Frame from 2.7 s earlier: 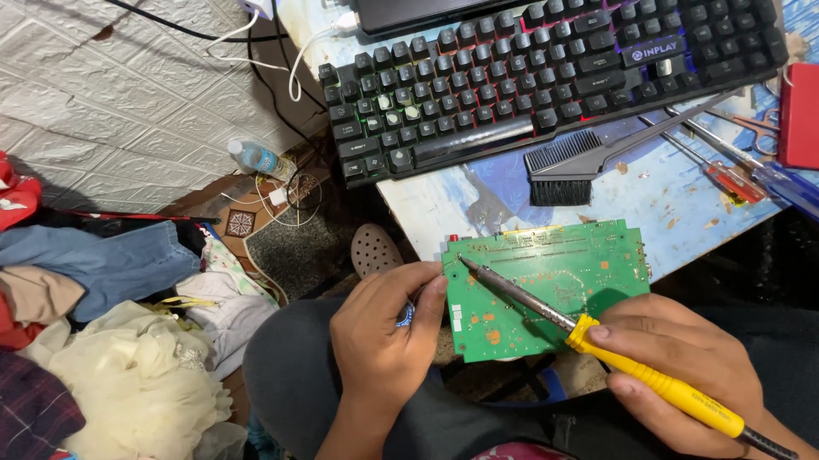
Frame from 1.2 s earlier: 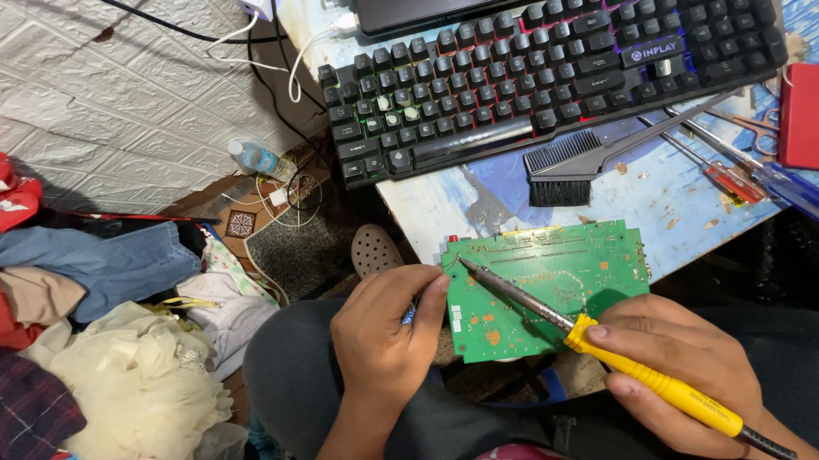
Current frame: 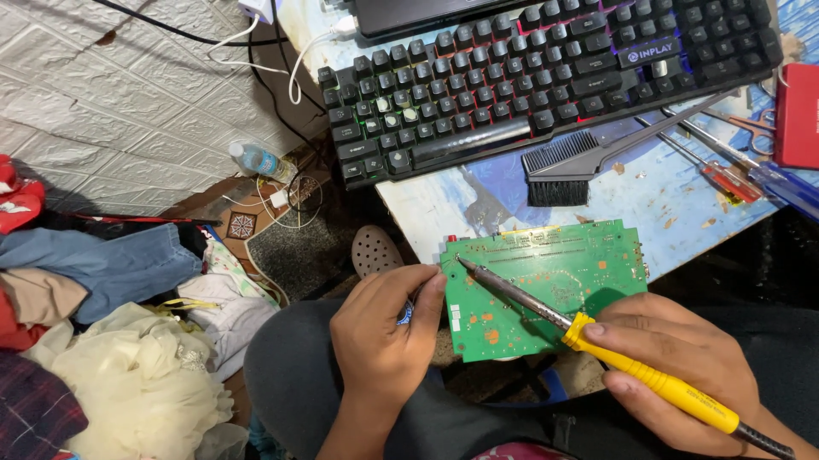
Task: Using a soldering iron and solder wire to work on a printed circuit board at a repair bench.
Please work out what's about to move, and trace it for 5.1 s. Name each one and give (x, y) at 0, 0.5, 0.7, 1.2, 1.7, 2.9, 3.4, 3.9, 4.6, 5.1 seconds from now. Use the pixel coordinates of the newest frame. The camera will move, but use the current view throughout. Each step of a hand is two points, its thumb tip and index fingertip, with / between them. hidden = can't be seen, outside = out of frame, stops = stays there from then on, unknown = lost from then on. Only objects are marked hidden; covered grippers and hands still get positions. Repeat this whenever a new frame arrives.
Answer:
yellow-handled soldering iron: (600, 351) (601, 352) (610, 349) (603, 350) (610, 334) (626, 302) (641, 300) (738, 331) (654, 293) (633, 289)
right hand: (613, 377)/(586, 328) (615, 377)/(590, 329) (625, 377)/(601, 328) (617, 374)/(591, 327) (628, 360)/(598, 308) (646, 316)/(614, 275) (665, 313)/(629, 271) (744, 343)/(687, 314) (679, 295)/(643, 275) (656, 285)/(624, 270)

